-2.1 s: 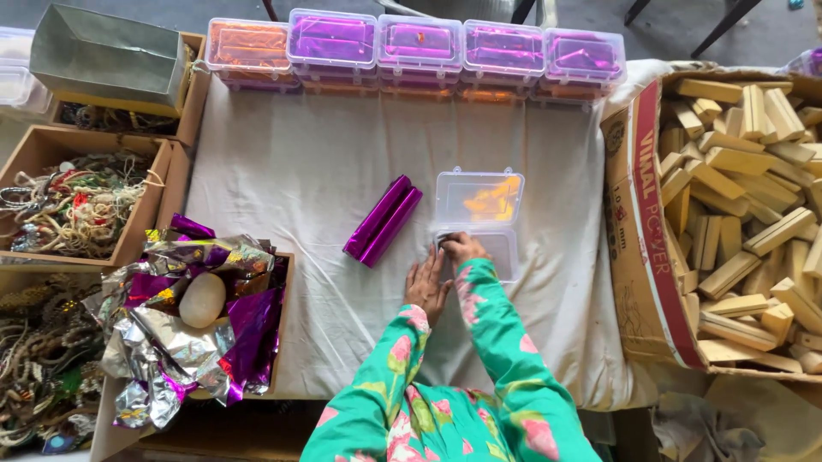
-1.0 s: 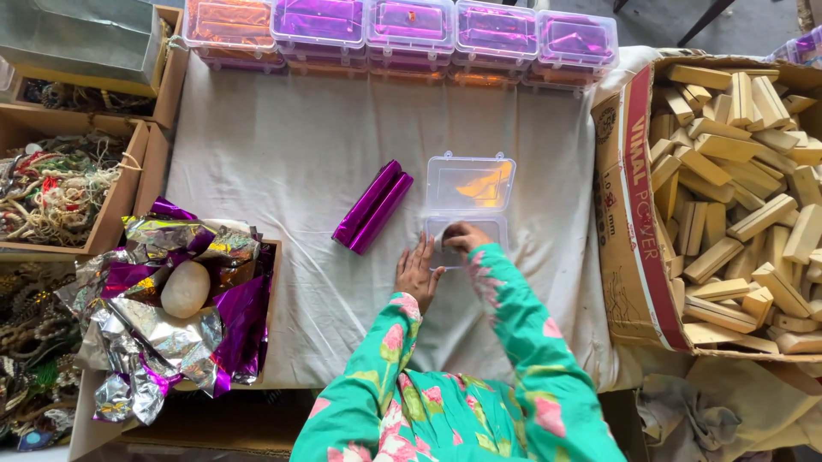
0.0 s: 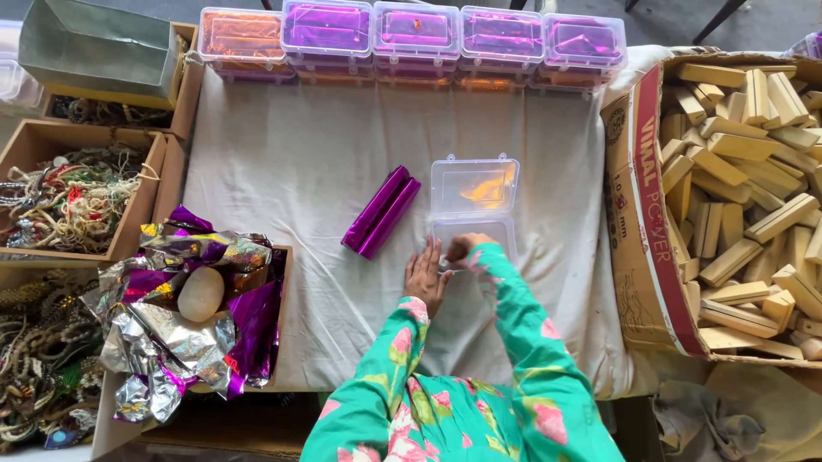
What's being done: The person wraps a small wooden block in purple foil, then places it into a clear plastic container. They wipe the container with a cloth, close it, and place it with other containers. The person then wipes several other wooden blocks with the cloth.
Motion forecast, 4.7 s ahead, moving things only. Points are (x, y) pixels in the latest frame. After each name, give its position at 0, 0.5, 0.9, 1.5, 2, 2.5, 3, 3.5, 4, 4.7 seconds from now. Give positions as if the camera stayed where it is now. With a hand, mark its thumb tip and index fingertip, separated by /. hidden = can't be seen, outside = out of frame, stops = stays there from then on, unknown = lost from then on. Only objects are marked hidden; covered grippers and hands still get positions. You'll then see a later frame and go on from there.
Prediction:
small white cloth: (455, 254) (481, 237) (436, 233) (439, 233) (464, 230) (473, 250) (455, 230) (435, 236) (436, 251) (445, 238)
right hand: (455, 265)/(450, 255) (472, 245)/(469, 236) (439, 248)/(430, 239) (447, 240)/(440, 235) (469, 250)/(464, 229) (483, 259)/(470, 252) (463, 239)/(454, 229) (440, 260)/(428, 253) (447, 263)/(432, 254) (457, 244)/(449, 229)

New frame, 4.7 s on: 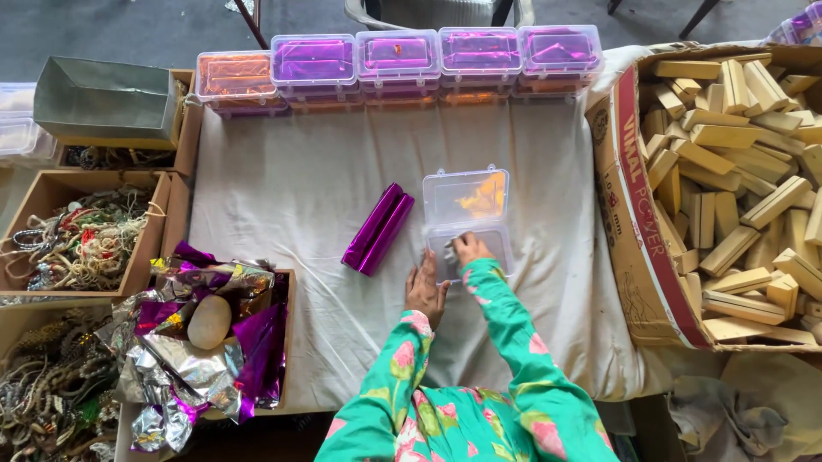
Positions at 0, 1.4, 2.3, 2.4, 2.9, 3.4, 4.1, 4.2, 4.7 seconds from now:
small white cloth: (452, 250) (464, 241) (468, 241) (486, 239) (448, 255) (549, 255) (570, 268) stops
purple foil-wrapped block: (387, 235) (387, 235) (387, 235) (387, 235) (387, 235) (387, 235) (387, 235) (387, 235) (406, 229)
left hand: (446, 282)/(429, 252) (446, 283)/(430, 253) (445, 283)/(429, 254) (446, 283)/(430, 254) (446, 284)/(429, 254) (447, 282)/(432, 253) (405, 244)/(394, 213) (404, 244)/(392, 213) (400, 243)/(394, 220)
right hand: (464, 255)/(456, 242) (466, 258)/(457, 247) (468, 251)/(459, 243) (480, 257)/(473, 242) (452, 272)/(436, 267) (533, 257)/(537, 242) (473, 290)/(473, 270) stops

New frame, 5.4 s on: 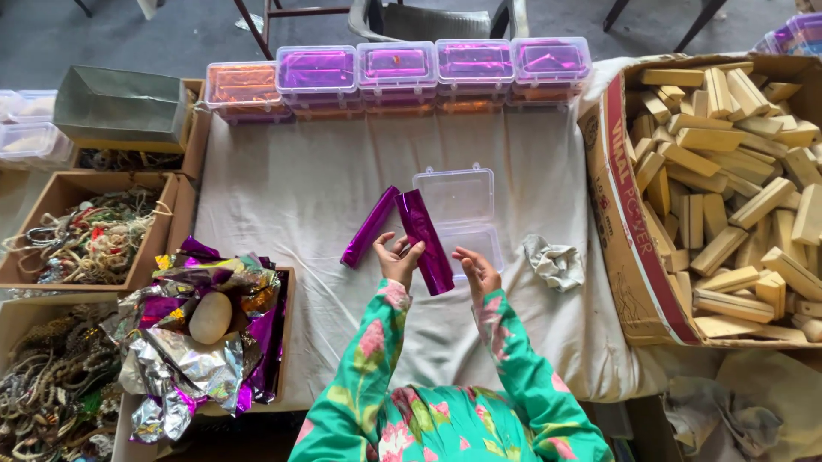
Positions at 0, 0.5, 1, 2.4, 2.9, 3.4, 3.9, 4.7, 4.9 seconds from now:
purple foil-wrapped block: (425, 241) (435, 246) (435, 243) (454, 230) (452, 232) (456, 260) (454, 266) stops
left hand: (420, 246)/(393, 235) (434, 256)/(408, 240) (436, 253)/(410, 240) (437, 237)/(431, 222) (436, 241)/(428, 228) (439, 270)/(431, 259) stops
right hand: (466, 260)/(461, 250) (467, 256)/(456, 252) (440, 286)/(458, 246) (480, 235)/(480, 218) (475, 236)/(475, 218) (475, 262)/(471, 249) (475, 256)/(470, 249) (482, 266)/(471, 254) (481, 257)/(470, 243)

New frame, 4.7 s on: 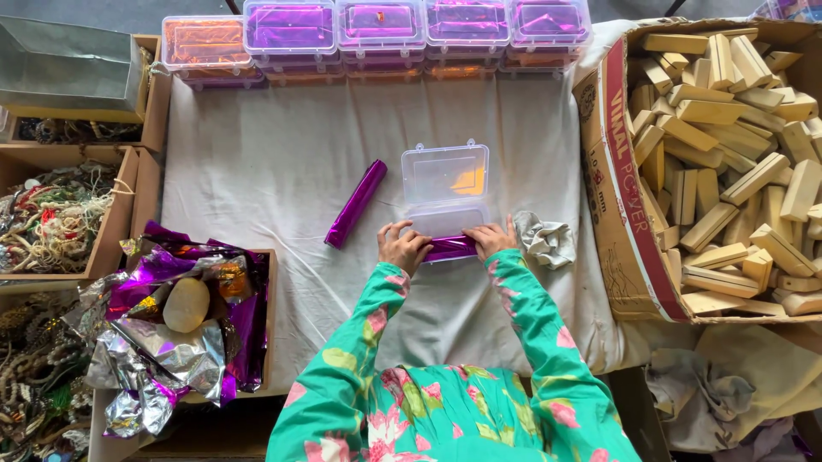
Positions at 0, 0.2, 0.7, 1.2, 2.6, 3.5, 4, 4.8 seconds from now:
purple foil-wrapped block: (356, 203) (356, 203) (356, 203) (356, 203) (361, 199) (440, 226) (468, 223) (487, 226)
left hand: (432, 244)/(429, 238) (430, 245)/(428, 239) (420, 246)/(429, 233) (424, 248)/(417, 245) (367, 207)/(348, 209) (437, 239)/(428, 226) (454, 244)/(449, 224) (469, 250)/(470, 220)
right hand: (476, 240)/(464, 228) (476, 232)/(466, 217) (477, 244)/(469, 226) (476, 244)/(468, 227) (471, 247)/(475, 230) (467, 243)/(469, 227) (462, 262)/(460, 246) (482, 234)/(478, 224)

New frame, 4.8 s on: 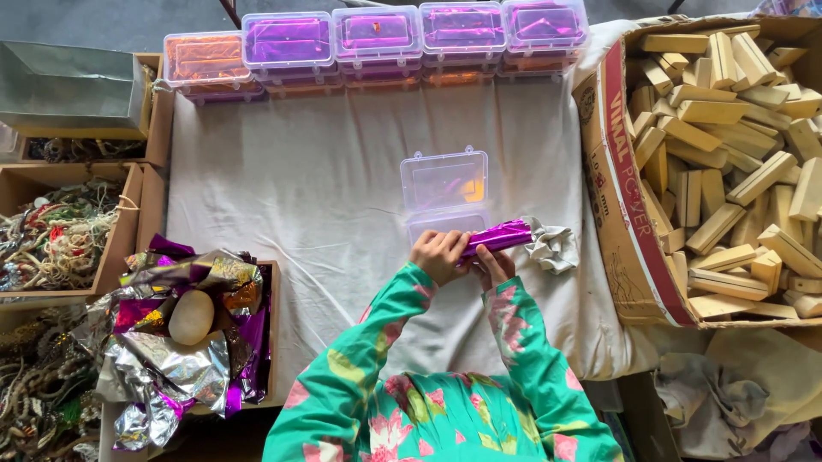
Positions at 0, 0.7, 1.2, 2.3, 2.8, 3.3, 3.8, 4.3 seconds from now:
purple foil-wrapped block: (485, 240) (475, 245) (460, 235) (446, 229) stops
left hand: (468, 264)/(469, 234) (460, 259)/(455, 242) (454, 250)/(446, 227) (419, 235)/(408, 221) (417, 235)/(412, 231) (420, 249)/(413, 230) (433, 262)/(426, 258) (423, 257)/(419, 251)
right hand: (482, 247)/(478, 236) (486, 251)/(494, 232) (476, 253)/(489, 227) (480, 248)/(485, 225) (476, 238)/(475, 225) (484, 234)/(484, 219) (493, 227)/(501, 206) (484, 216)/(487, 183)

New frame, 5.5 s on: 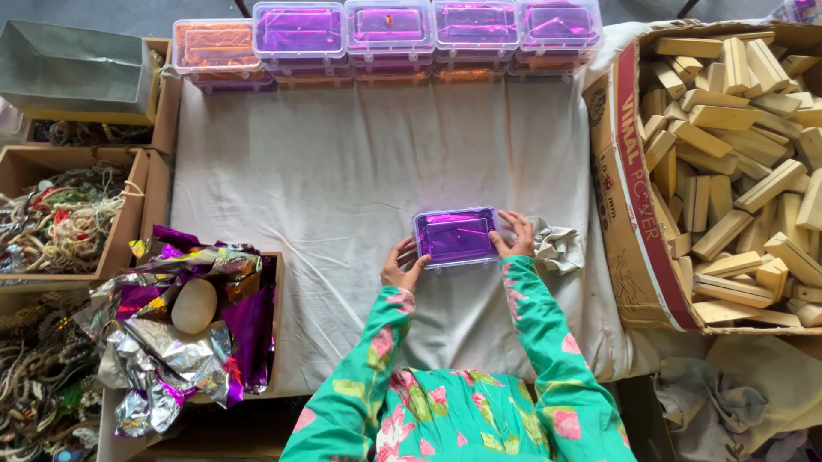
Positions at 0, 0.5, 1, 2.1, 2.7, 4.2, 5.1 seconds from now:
small white cloth: (557, 245) (557, 245) (557, 245) (541, 240) (452, 256) (442, 252) (450, 225)
left hand: (430, 257)/(413, 238) (439, 276)/(438, 255) (432, 272)/(438, 255) (419, 248)/(406, 236) stops
right hand: (487, 234)/(499, 213) (473, 257)/(482, 226) (465, 268)/(481, 228) (549, 245)/(546, 240) (460, 263)/(460, 257) (420, 294)/(427, 247) (426, 267)/(449, 212)

